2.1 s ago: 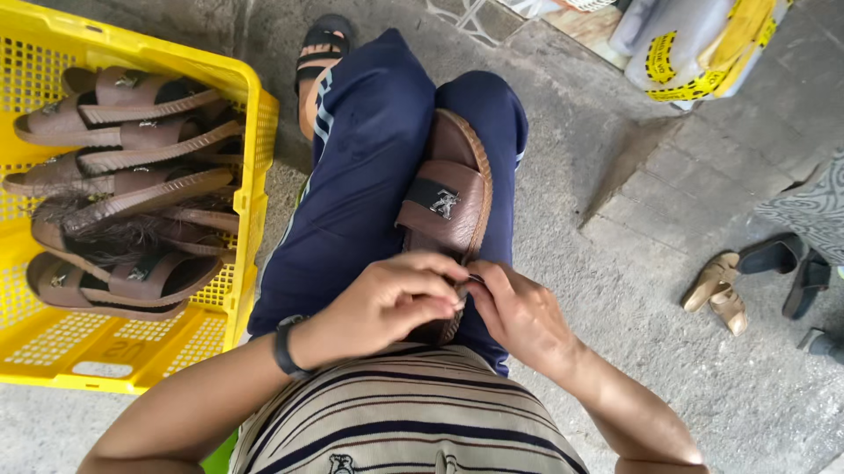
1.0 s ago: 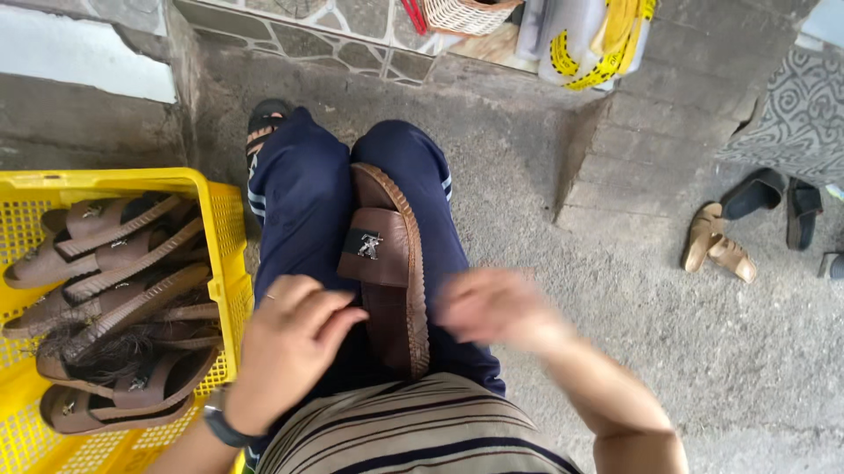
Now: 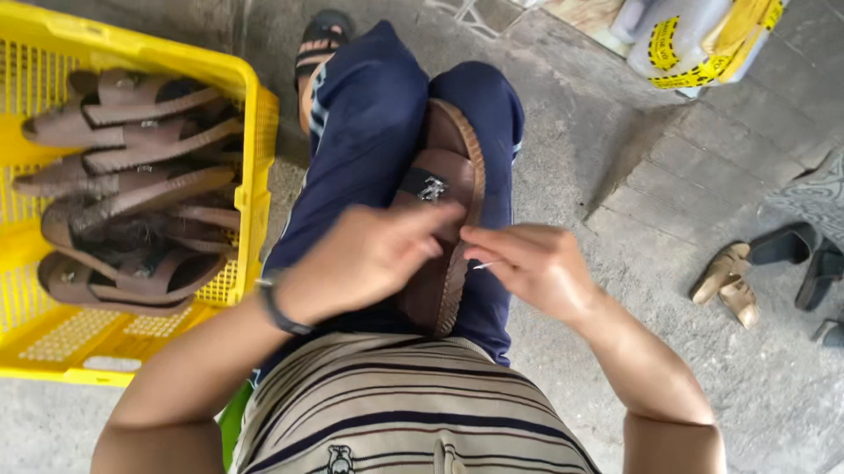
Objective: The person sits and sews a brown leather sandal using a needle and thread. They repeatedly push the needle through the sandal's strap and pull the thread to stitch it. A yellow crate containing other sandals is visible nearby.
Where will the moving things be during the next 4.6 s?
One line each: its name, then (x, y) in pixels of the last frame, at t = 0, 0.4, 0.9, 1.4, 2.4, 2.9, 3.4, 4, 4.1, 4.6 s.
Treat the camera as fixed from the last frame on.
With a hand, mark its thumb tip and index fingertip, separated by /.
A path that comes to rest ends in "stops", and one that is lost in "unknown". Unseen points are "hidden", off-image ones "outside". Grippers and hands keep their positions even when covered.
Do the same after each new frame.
wooden-handled sewing awl: (491, 263) (480, 267) (467, 258) (471, 268) (496, 277) (507, 281) (508, 273) (510, 263) (477, 252) (473, 256)
dark sewing thread: hidden hidden hidden hidden (517, 268) (422, 250) (395, 214) (365, 172) (368, 173) (451, 250)
left hand: (439, 259)/(450, 243) (108, 115)/(69, 129) (461, 287)/(441, 249) (437, 283)/(436, 262) (396, 250)/(386, 243) (404, 246)/(380, 253) (452, 267)/(468, 243) (448, 284)/(436, 238) (468, 282)/(457, 228) (441, 267)/(448, 258)
right hand: (474, 255)/(467, 234) (500, 279)/(483, 263) (490, 275)/(472, 260) (473, 276)/(472, 259) (636, 310)/(646, 304) (478, 286)/(489, 248) (484, 260)/(484, 224) (515, 270)/(481, 250) (504, 266)/(481, 250) (479, 261)/(478, 247)

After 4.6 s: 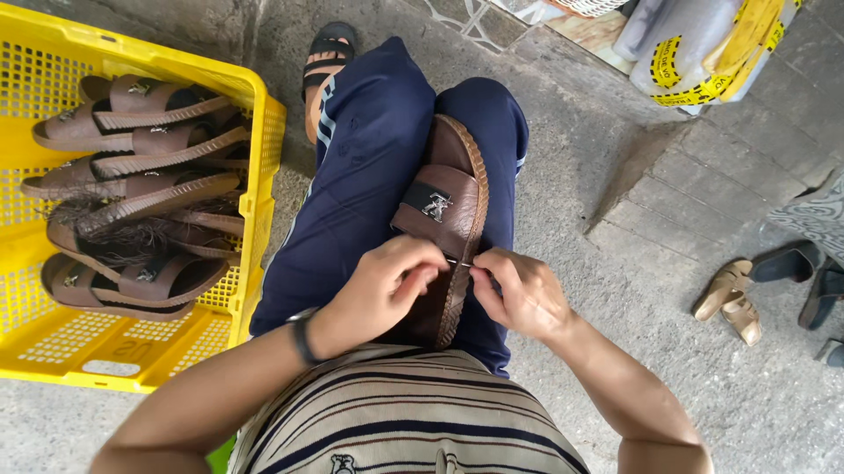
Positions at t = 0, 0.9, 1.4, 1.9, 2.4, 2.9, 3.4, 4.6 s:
wooden-handled sewing awl: (470, 266) (499, 299) (492, 290) (486, 282) (551, 282) (479, 259) (473, 262) hidden
dark sewing thread: (447, 261) (515, 266) (548, 269) hidden hidden hidden hidden hidden
left hand: (437, 277)/(444, 269) (424, 297)/(454, 239) (192, 157)/(169, 142) (430, 259)/(445, 275) (347, 225)/(353, 229) (436, 302)/(444, 191) (462, 291)/(468, 203) (481, 274)/(500, 247)
right hand: (475, 271)/(474, 258) (468, 287)/(453, 283) unknown

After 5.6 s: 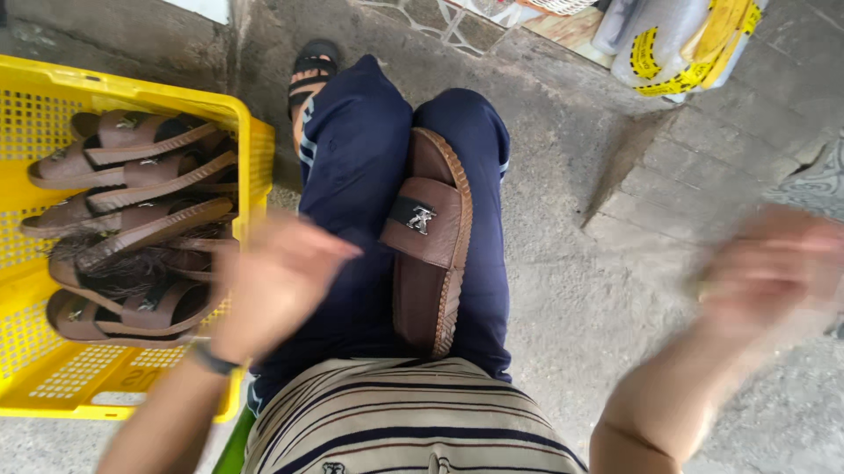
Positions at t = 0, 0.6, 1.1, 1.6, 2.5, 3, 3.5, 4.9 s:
brown leather sandal: (427, 237) (433, 228) (430, 231) (436, 237) (426, 240) (432, 243) (431, 234) (441, 226)
wooden-handled sewing awl: hidden (484, 281) (482, 259) (464, 261) (532, 270) (484, 274) hidden (463, 252)
dark sewing thread: (521, 270) hidden hidden hidden (487, 267) (444, 281) hidden hidden
left hand: (329, 242)/(336, 248) (415, 292)/(423, 309) (371, 224)/(360, 153) (460, 287)/(451, 182) (434, 277)/(426, 273) (416, 301)/(427, 282) (372, 260)/(349, 232) (453, 285)/(454, 168)
right hand: (746, 224)/(752, 218) (474, 259)/(467, 238) (496, 269)/(471, 252) (477, 265)/(465, 254) (559, 300)/(497, 264) (486, 295)/(487, 280) (535, 277)/(524, 235) (476, 260)/(467, 251)

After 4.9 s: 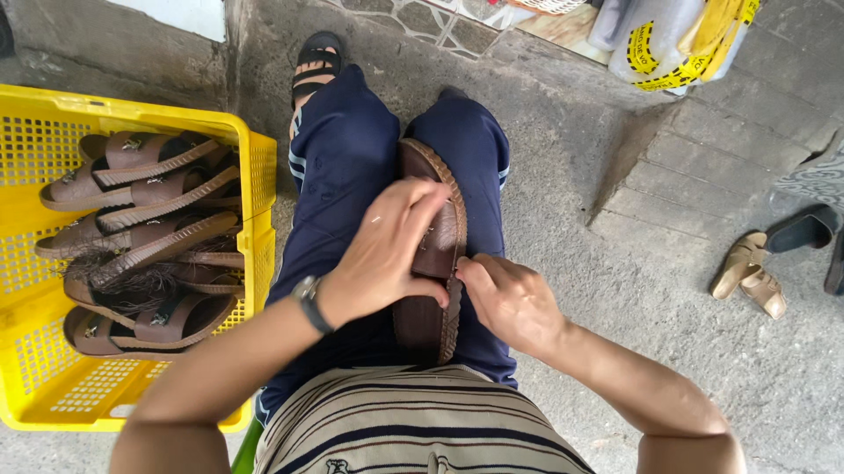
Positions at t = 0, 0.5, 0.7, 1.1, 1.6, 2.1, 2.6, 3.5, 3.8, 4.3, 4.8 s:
wooden-handled sewing awl: (458, 270) (458, 274) (469, 272) (522, 263) (580, 254) (483, 289) (480, 272) (461, 271) (464, 267) (544, 264) (475, 284)
dark sewing thread: hidden hidden hidden (481, 263) (446, 274) (401, 287) hidden hidden hidden (492, 265) (441, 284)
left hand: (447, 304)/(441, 191) (429, 293)/(433, 285) (440, 294)/(434, 299) (430, 292)/(429, 294) (385, 293)/(401, 287) (379, 291)/(368, 308) (338, 245)/(327, 203) (403, 332)/(429, 328) (428, 278)/(423, 261) (426, 297)/(425, 293) (409, 308)/(421, 286)
right hand: (470, 278)/(461, 269) (471, 279)/(464, 272) (482, 283)/(468, 269) (480, 317)/(468, 316) (571, 271)/(567, 272) (472, 286)/(464, 255) (489, 284)/(471, 252) (469, 279)/(463, 269) (477, 280)/(466, 267) (596, 303)/(524, 267) (486, 294)/(482, 283)

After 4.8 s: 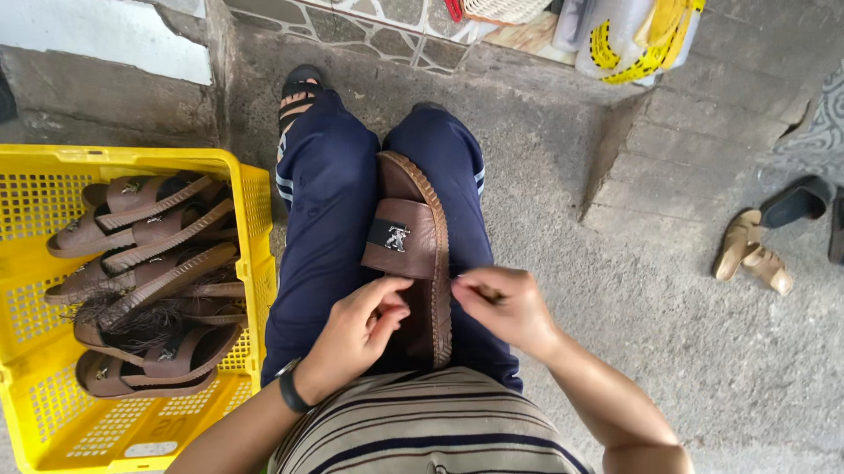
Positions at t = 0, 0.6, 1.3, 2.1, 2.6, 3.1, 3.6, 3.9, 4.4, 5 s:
wooden-handled sewing awl: (462, 280) (466, 278) (460, 262) (451, 263) (460, 262) (474, 264) (487, 265) (495, 265) (497, 283) (478, 276)
dark sewing thread: (429, 283) hidden hidden hidden hidden (423, 287) (411, 288) hidden hidden hidden
left hand: (400, 309)/(409, 287) (356, 290)/(346, 303) (422, 308)/(428, 203) (388, 340)/(417, 333) (426, 286)/(428, 285) (411, 294)/(413, 286) (396, 308)/(405, 280) (397, 311)/(406, 286) (391, 299)/(403, 283) (359, 283)/(340, 277)
right hand: (473, 289)/(469, 278) (457, 273)/(441, 234) (479, 268)/(449, 258) (459, 274)/(450, 260) (497, 274)/(454, 254) (462, 317)/(449, 300) (506, 322)/(500, 319) (466, 283)/(471, 247) (475, 282)/(471, 280) (511, 269)/(497, 244)

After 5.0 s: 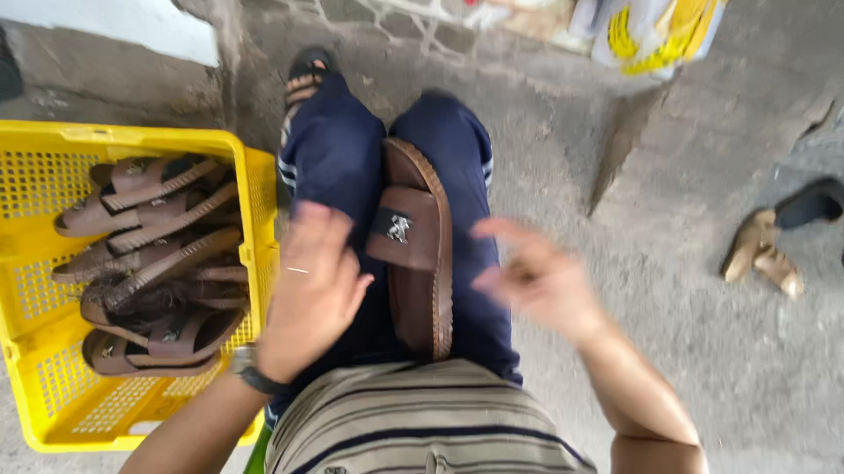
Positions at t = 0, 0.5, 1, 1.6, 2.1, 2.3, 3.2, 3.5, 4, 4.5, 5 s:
wooden-handled sewing awl: (481, 268) (463, 261) (453, 250) (446, 250) (528, 236) (541, 238) (630, 247) (686, 276) (584, 300) (569, 277) (571, 275)
dark sewing thread: hidden (373, 266) hidden hidden (478, 247) (475, 245) (555, 220) (573, 276) (542, 310) (528, 296) (532, 294)
left hand: (359, 271)/(340, 264) (328, 266)/(340, 276) (444, 290)/(448, 180) (408, 307)/(421, 308) (422, 280)/(420, 277) (421, 297)/(414, 293) (254, 255)/(261, 238) (273, 263)/(279, 245) (489, 333)/(501, 309) (499, 338)/(507, 306) (486, 325)/(492, 320)
right hand: (515, 261)/(502, 236) (461, 246)/(434, 224) (484, 259)/(456, 247) (466, 257)/(460, 258) (580, 270)/(509, 235) (493, 323)/(442, 313) (662, 210)/(653, 207) (749, 242)/(754, 243) (624, 251)/(615, 242) (579, 237)/(567, 228) (593, 231)/(583, 224)

